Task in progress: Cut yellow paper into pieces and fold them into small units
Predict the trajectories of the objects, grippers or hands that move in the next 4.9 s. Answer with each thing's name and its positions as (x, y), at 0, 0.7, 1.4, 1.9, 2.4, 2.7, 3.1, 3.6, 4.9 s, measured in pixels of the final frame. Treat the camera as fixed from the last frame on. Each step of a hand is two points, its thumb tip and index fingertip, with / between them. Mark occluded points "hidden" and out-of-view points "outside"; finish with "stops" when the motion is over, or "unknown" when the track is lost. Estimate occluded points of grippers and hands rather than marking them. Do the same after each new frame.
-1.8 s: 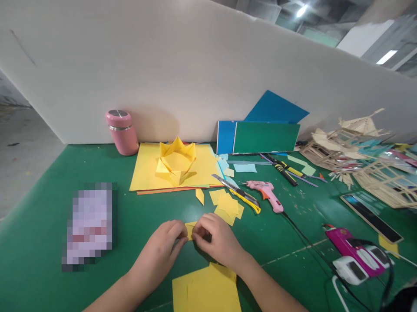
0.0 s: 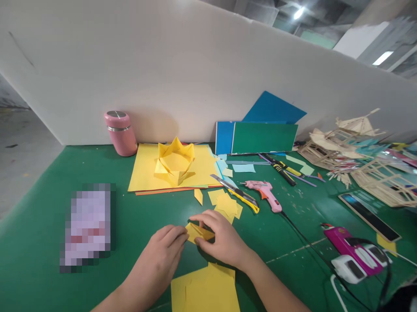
small folded yellow paper piece: (197, 232) (195, 239) stops
left hand: (179, 242)/(192, 239) (174, 251)/(195, 242) (174, 247)/(195, 241) (177, 247)/(191, 244) (175, 245)/(189, 243) (177, 246)/(190, 244) stops
right hand: (198, 237)/(189, 221) (198, 230)/(196, 232) (195, 233)/(190, 239) (196, 235)/(190, 240) (195, 235)/(191, 242) (195, 235)/(190, 241) (196, 235)/(190, 242) (196, 234)/(190, 242) (194, 232)/(195, 234)

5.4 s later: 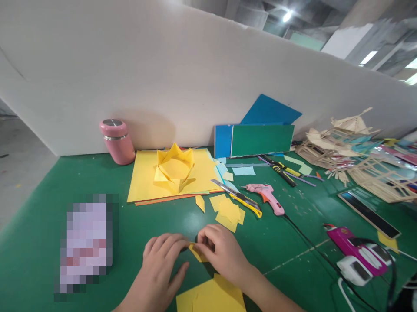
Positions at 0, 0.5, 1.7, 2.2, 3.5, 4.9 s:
small folded yellow paper piece: (198, 251) (202, 249) (199, 244) (199, 244) (193, 243) (198, 248)
left hand: (182, 258)/(191, 247) (200, 236)/(194, 245) (202, 236)/(190, 246) (204, 239)/(193, 252) (200, 231)/(194, 244) (203, 240)/(195, 246)
right hand: (197, 243)/(202, 249) (197, 237)/(201, 242) (202, 237)/(201, 240) (204, 236)/(205, 246) (203, 244)/(191, 238) (201, 249)/(208, 248)

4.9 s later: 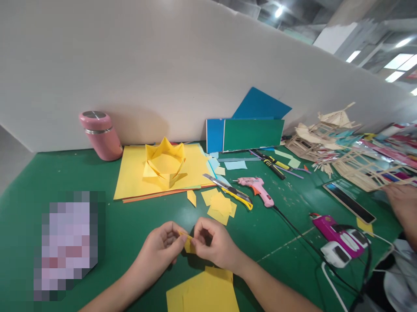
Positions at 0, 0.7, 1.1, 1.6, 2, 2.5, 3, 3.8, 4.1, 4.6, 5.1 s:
small folded yellow paper piece: (188, 244) (188, 242) (191, 244) (191, 244) (190, 245) (189, 243) (189, 236) (193, 242) (195, 238) (191, 242) (189, 242)
left hand: (193, 235)/(185, 241) (189, 231)/(182, 241) (190, 230)/(186, 240) (195, 238)/(188, 243) (193, 237)/(185, 246) (193, 232)/(187, 243) (185, 228)/(177, 239) (178, 256)/(195, 259) (181, 254)/(193, 259) (187, 252)/(190, 261) (179, 246)/(185, 255)
right hand: (191, 244)/(199, 243) (193, 245)/(200, 242) (189, 240)/(197, 240) (192, 244)/(200, 243) (192, 246)/(200, 246) (190, 244)/(195, 243) (190, 231)/(195, 237) (195, 233)/(191, 234) (200, 224)/(195, 224) (192, 247)/(193, 249) (194, 241)/(194, 248)

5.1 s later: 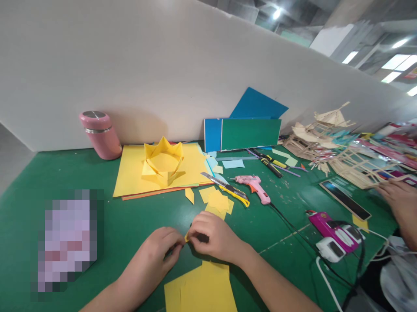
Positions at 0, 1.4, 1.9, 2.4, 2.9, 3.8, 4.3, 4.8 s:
left hand: (176, 242)/(182, 251) (181, 239)/(182, 253) (180, 241)/(184, 249) (179, 241)/(182, 250) (175, 240)/(178, 250) (175, 241)/(178, 252) (176, 248)/(177, 261) (168, 260)/(187, 252)
right hand: (191, 237)/(192, 243) (192, 235)/(195, 238) (195, 232)/(198, 235) (202, 229)/(190, 231) (189, 232)/(186, 238) (190, 233)/(189, 244) (191, 234)/(192, 245) (198, 230)/(188, 238)

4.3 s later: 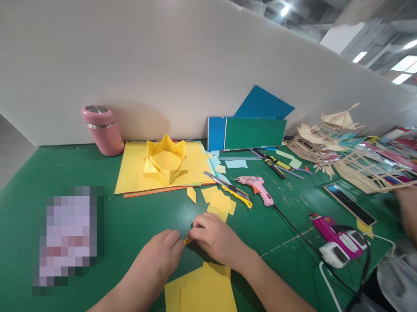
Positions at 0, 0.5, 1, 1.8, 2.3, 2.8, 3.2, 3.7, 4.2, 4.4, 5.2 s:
small folded yellow paper piece: (188, 239) (191, 235) (193, 232) (182, 232) (180, 229) (183, 232) (185, 232) (186, 242) (185, 245) stops
left hand: (176, 247)/(177, 260) (168, 259)/(187, 251) (180, 251)/(193, 254) (184, 230)/(180, 231) (188, 227)/(175, 220) (186, 228)/(178, 229) (188, 233)/(184, 231) (191, 237)/(177, 235) (188, 240)/(186, 242) (189, 240)/(190, 240) (192, 240)/(194, 240)
right hand: (192, 233)/(192, 244) (199, 229)/(189, 238) (199, 223)/(193, 224) (187, 235)/(188, 238) (183, 233)/(190, 236) (183, 232)/(191, 237) (182, 239)/(194, 239) (187, 227)/(192, 231) (189, 226)/(196, 234) (191, 224)/(189, 228) (192, 223)/(191, 229)

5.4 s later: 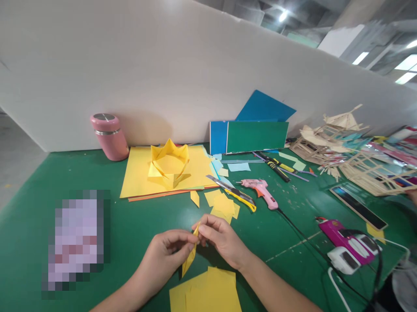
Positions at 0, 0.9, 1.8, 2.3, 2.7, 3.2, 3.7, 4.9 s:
small folded yellow paper piece: (191, 250) (191, 254) (191, 249) (194, 238) (193, 233) (193, 234) (194, 228) (191, 231)
left hand: (200, 244)/(199, 244) (192, 245)/(200, 246) (191, 244)/(202, 247) (192, 241)/(188, 243) (198, 240)/(188, 228) (196, 238)/(185, 231) (195, 235)/(182, 226) (194, 240)/(183, 230)
right hand: (197, 226)/(195, 232) (197, 226)/(199, 234) (196, 220)/(196, 234) (197, 218)/(197, 230) (201, 214)/(205, 227) (200, 217)/(203, 228) (195, 224)/(199, 231) (191, 231)/(200, 238)

